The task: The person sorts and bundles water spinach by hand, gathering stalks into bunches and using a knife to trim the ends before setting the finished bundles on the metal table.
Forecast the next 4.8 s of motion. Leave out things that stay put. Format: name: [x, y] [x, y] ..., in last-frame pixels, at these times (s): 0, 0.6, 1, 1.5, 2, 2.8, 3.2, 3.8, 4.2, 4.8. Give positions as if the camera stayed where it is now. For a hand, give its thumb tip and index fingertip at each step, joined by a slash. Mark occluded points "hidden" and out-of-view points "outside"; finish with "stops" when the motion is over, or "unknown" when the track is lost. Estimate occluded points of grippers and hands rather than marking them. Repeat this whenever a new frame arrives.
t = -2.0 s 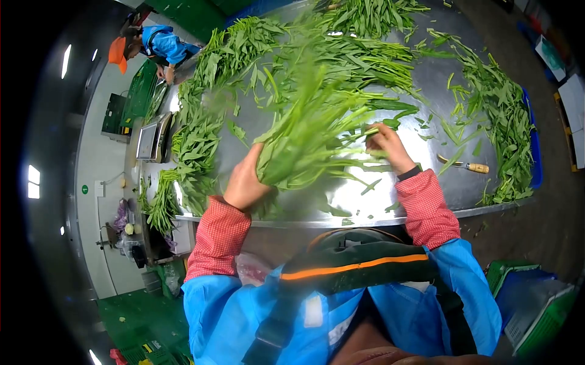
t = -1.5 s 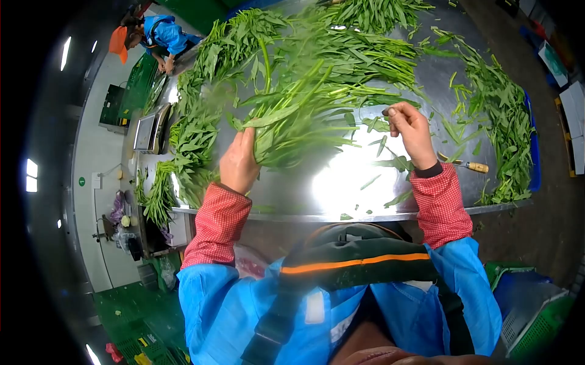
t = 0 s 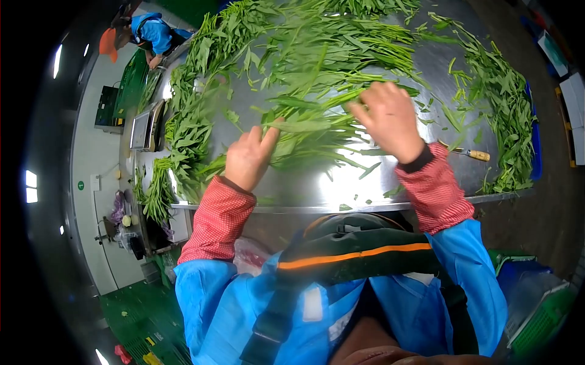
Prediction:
bunch of water spinach: [292, 135] [293, 144] [292, 148] [299, 152] [292, 149] [291, 138] [297, 143] [297, 153] [256, 146] [265, 168]
left hand: [264, 142]/[279, 122] [264, 147]/[281, 123] [255, 156]/[272, 130] [266, 154]/[292, 135] [253, 155]/[269, 131] [278, 157]/[261, 126] [286, 162]/[268, 128] [279, 182]/[279, 148] [256, 181]/[261, 166] [260, 201]/[265, 173]
right hand: [353, 107]/[368, 106] [331, 135]/[335, 125] [399, 96]/[401, 94] [346, 127]/[345, 117] [412, 78]/[406, 73] [372, 122]/[374, 116] [351, 133]/[354, 128] [412, 88]/[408, 90] [375, 130]/[379, 122] [307, 137]/[302, 113]

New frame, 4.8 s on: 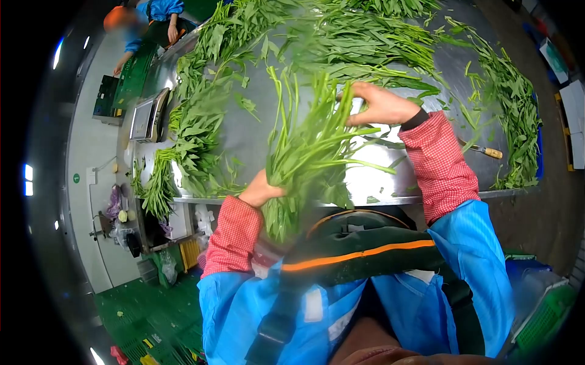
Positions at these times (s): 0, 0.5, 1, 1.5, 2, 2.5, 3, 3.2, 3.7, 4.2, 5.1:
bunch of water spinach: [297, 155] [279, 158] [251, 143] [231, 136] [237, 132] [244, 133] [259, 147] [254, 139] [283, 121] [326, 144] [325, 143]
left hand: [292, 190]/[295, 160] [268, 188]/[276, 165] [245, 172]/[256, 159] [224, 163]/[235, 152] [233, 154]/[246, 139] [241, 163]/[255, 154] [252, 178]/[266, 172] [247, 169]/[260, 159] [280, 169]/[284, 143] [304, 181]/[300, 138] [331, 175]/[306, 120]
right hand: [349, 122]/[341, 99] [397, 64]/[397, 67] [347, 108]/[353, 115] [322, 148]/[322, 159] [304, 157]/[301, 154] [325, 158]/[326, 156] [379, 94]/[375, 103] [360, 126]/[365, 123] [353, 105]/[319, 117] [371, 89]/[335, 92] [349, 82]/[318, 93]

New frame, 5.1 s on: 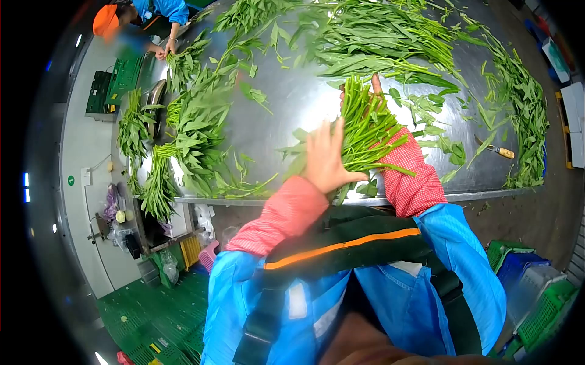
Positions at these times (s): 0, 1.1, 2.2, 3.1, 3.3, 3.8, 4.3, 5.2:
bunch of water spinach: [352, 141] [308, 129] [301, 131] [291, 132] [292, 135] [303, 137] [314, 143] [372, 76]
left hand: [359, 175]/[336, 116] [309, 134]/[312, 98] [301, 133]/[310, 99] [297, 142]/[290, 106] [296, 138]/[276, 108] [308, 143]/[297, 109] [319, 134]/[303, 108] [314, 166]/[297, 142]
right hand: [375, 76]/[342, 86] [358, 103]/[353, 102] [350, 110]/[363, 111] [410, 79]/[405, 92] [401, 109]/[393, 108] [349, 117]/[350, 112] [348, 127]/[360, 86] [389, 26]/outside

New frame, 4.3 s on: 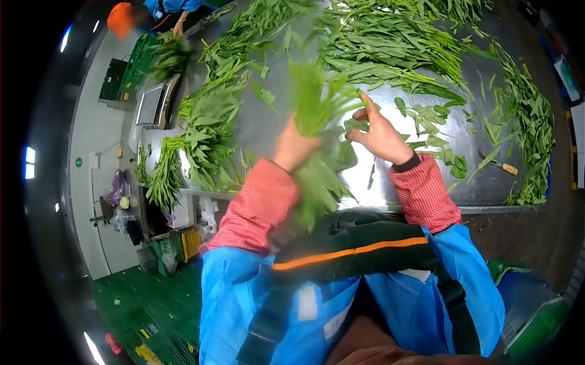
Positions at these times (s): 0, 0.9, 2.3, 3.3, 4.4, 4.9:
bunch of water spinach: [315, 146] [371, 84] [329, 140] [323, 146] [310, 145] [342, 118]
left hand: [321, 137]/[308, 111] [314, 168]/[300, 144] [320, 183]/[328, 176] [316, 190]/[328, 185] [304, 184]/[313, 185] [307, 184]/[311, 179]
right hand: [348, 132]/[363, 93] [388, 35]/outside [341, 170]/[336, 170] [332, 190]/[332, 186] [320, 179]/[318, 177] [354, 145]/[356, 149]

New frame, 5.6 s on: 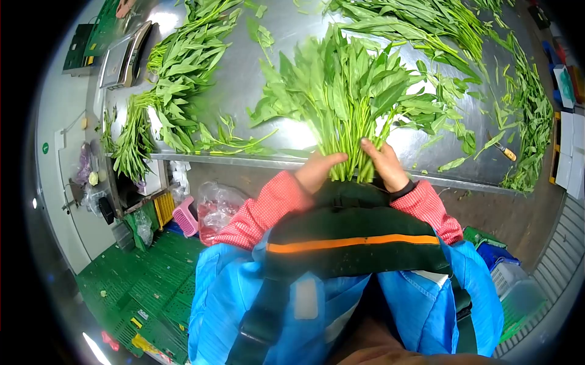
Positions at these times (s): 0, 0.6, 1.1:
left hand: [344, 155]/[349, 142] [332, 154]/[332, 145] [314, 163]/[306, 154]
right hand: [362, 142]/[359, 139] [352, 151]/[356, 144] [322, 153]/[322, 145]

